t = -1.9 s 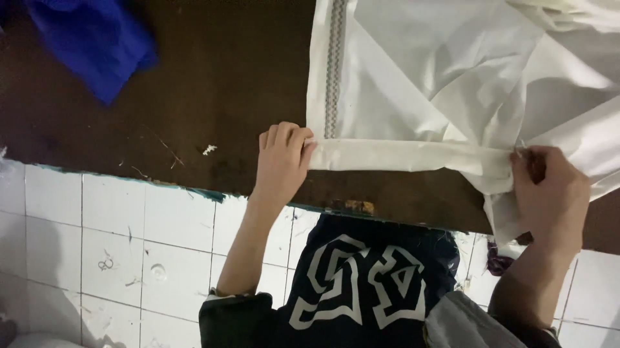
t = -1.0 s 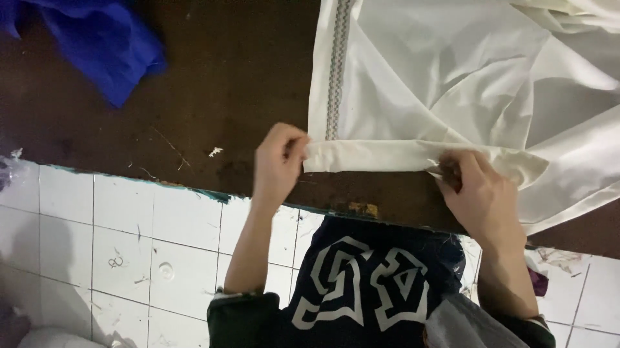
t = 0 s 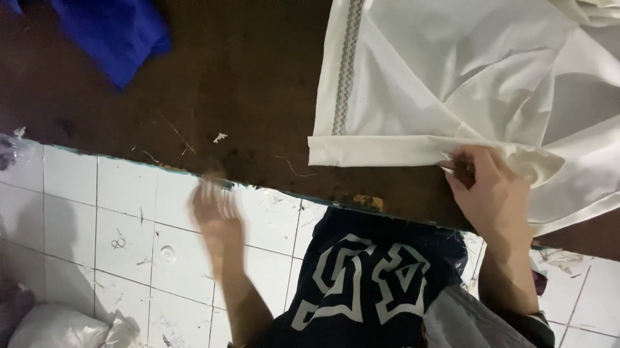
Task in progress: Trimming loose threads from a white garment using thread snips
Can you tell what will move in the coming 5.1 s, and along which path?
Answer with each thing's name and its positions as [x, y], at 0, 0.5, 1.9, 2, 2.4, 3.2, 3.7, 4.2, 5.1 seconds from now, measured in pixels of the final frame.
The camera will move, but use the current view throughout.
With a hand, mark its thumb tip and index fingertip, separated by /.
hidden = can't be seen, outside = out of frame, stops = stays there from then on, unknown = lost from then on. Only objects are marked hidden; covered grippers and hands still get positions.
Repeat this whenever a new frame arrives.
white garment: [484, 95] [483, 96] [443, 95] [448, 95] [448, 98] [450, 98] [444, 97] [449, 101] [440, 108]
thread snips: [457, 168] [457, 174] [543, 236] [518, 229] [462, 217] [451, 214] [448, 209] [422, 221] [410, 223]
left hand: [232, 197]/[218, 181] [207, 195]/[187, 188] [289, 135]/[286, 104] [343, 156]/[347, 129] [401, 172]/[404, 174] [386, 200]/[400, 201] [408, 218]/[398, 201] [393, 199]/[388, 206] [390, 210]/[385, 175]
right hand: [451, 171]/[458, 157] [455, 174]/[464, 153] [516, 223]/[525, 204] [494, 223]/[501, 203] [457, 221]/[459, 191] [438, 229]/[452, 195] [441, 221]/[450, 196] [421, 232]/[431, 211] [406, 236]/[425, 233]

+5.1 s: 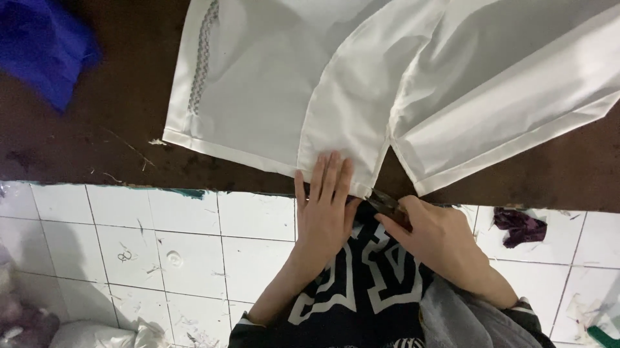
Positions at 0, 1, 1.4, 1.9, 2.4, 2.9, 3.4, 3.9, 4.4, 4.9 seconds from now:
white garment: [395, 77] [397, 76] [403, 71] [407, 65] [409, 59] [418, 60] stops
thread snips: [387, 203] [389, 199] [452, 156] [457, 194] [474, 166] [463, 180] [455, 168] [456, 177] [482, 181] [484, 178]
left hand: [363, 195]/[350, 159] [360, 189]/[346, 155] [358, 152]/[357, 154] [337, 206]/[328, 179] [438, 171]/[446, 141] [437, 159]/[438, 150] [434, 161]/[436, 154] [429, 162]/[423, 162] [452, 164]/[463, 157] [378, 179]/[376, 182]
right hand: [384, 217]/[404, 211] [386, 206]/[405, 212] [436, 169]/[457, 158] [450, 193]/[454, 179] [462, 163]/[463, 156] [459, 183]/[477, 170] [461, 179]/[470, 171] [455, 177]/[455, 164] [457, 167]/[458, 163] [459, 169]/[457, 163]

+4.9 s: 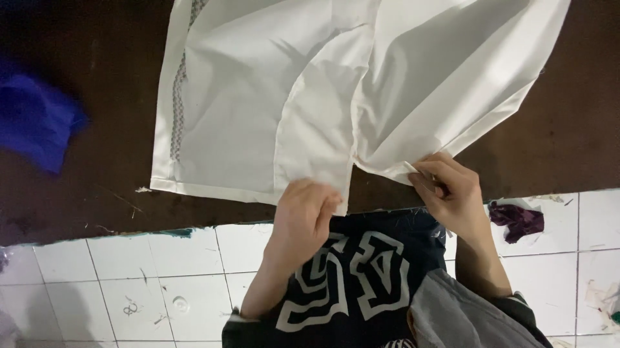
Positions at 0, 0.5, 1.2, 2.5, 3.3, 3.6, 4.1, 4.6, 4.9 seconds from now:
white garment: [354, 87] [350, 87] [350, 91] [350, 95] [349, 100] [347, 102] [347, 100] [294, 90] [290, 91]
thread snips: [433, 182] [431, 181] [428, 181] [409, 196] [375, 219] [365, 219] [446, 188] [395, 214] [469, 150]
left hand: [338, 195]/[338, 198] [390, 176]/[390, 170] [391, 179]/[390, 179] [379, 191]/[383, 180] [346, 213]/[338, 209] [341, 212]/[336, 210] [363, 225]/[343, 179] [248, 181]/[219, 166] [343, 181]/[337, 177]
right hand: [411, 177]/[407, 171] [419, 181]/[428, 163] [413, 189]/[422, 177] [397, 205]/[408, 193] [370, 233]/[375, 206] [362, 234]/[364, 211] [414, 190]/[439, 162] [390, 213]/[391, 192] [463, 148]/[454, 134]

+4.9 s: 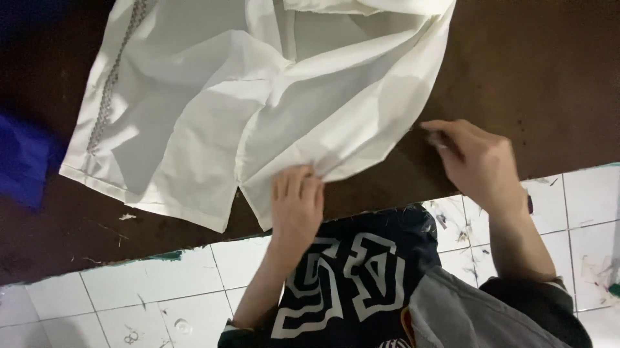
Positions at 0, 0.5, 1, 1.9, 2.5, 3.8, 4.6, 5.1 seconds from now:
white garment: [262, 102] [238, 92] [199, 113] [187, 123] [173, 111] outside [267, 37] [270, 32]
thread snips: [441, 142] [363, 72] outside [305, 92] [364, 59] hidden [413, 101] [391, 83]
left hand: [324, 185]/[318, 181] [264, 175]/[278, 172] [57, 135]/[77, 131] [14, 312]/outside outside outside [286, 138]/[287, 116] [350, 94]/[342, 92]
right hand: [436, 140]/[425, 129] [355, 71]/[369, 46] [351, 4]/outside [309, 77]/[312, 72] [367, 80]/[351, 76] outside [408, 98]/[408, 92] [389, 93]/[393, 77]

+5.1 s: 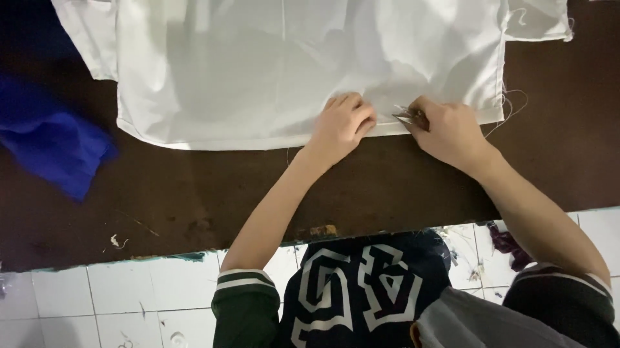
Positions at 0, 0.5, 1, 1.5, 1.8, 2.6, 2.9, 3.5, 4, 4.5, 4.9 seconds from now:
white garment: [312, 68] [312, 70] [312, 72] [312, 72] [312, 74] [313, 77] [313, 77] [305, 77] [302, 78] [311, 77] [314, 74]
thread snips: [414, 118] [409, 129] [403, 129] [430, 80] [421, 78] [408, 106] [409, 104] [359, 137] [335, 135] [351, 131] [361, 127]
left hand: [376, 124]/[369, 122] [370, 115]/[369, 117] [370, 117]/[370, 119] [374, 125]/[376, 118] [365, 123]/[365, 124] [283, 120]/[286, 123] [318, 135]/[314, 135] [312, 130]/[309, 132] [302, 128]/[301, 131] [273, 133]/[276, 135] [307, 141]/[298, 137]
right hand: [411, 126]/[415, 112] [406, 141]/[412, 131] [398, 139]/[404, 134] [418, 87]/[423, 102] [411, 87]/[414, 98] [403, 115]/[404, 108] [400, 116]/[404, 108] [352, 148]/[363, 140] [330, 143]/[343, 144] [344, 138]/[356, 143] [357, 137]/[369, 144]

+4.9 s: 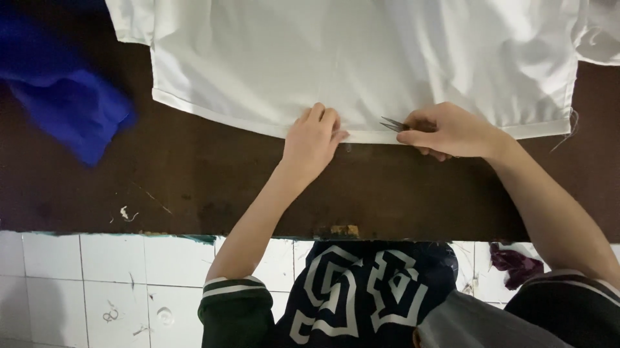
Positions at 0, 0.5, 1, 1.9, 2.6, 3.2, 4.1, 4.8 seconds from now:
white garment: [363, 64] [364, 60] [363, 55] [365, 49] [364, 54] [365, 54] [360, 50] [373, 47]
thread snips: [405, 127] [398, 133] [374, 113] [351, 129] [361, 114] [357, 123] [317, 131] [321, 126]
left hand: [342, 134]/[333, 128] [333, 122]/[328, 124] [331, 132]/[332, 123] [329, 124]/[326, 126] [305, 132]/[306, 126] [290, 120]/[287, 124] [288, 119]/[287, 123] [224, 148]/[225, 151]
right hand: [400, 138]/[410, 146] [387, 142]/[398, 133] [366, 124]/[371, 126] [344, 138]/[357, 136] [353, 125]/[361, 129] [350, 133]/[360, 121] [311, 139]/[326, 130] [315, 137]/[328, 131]

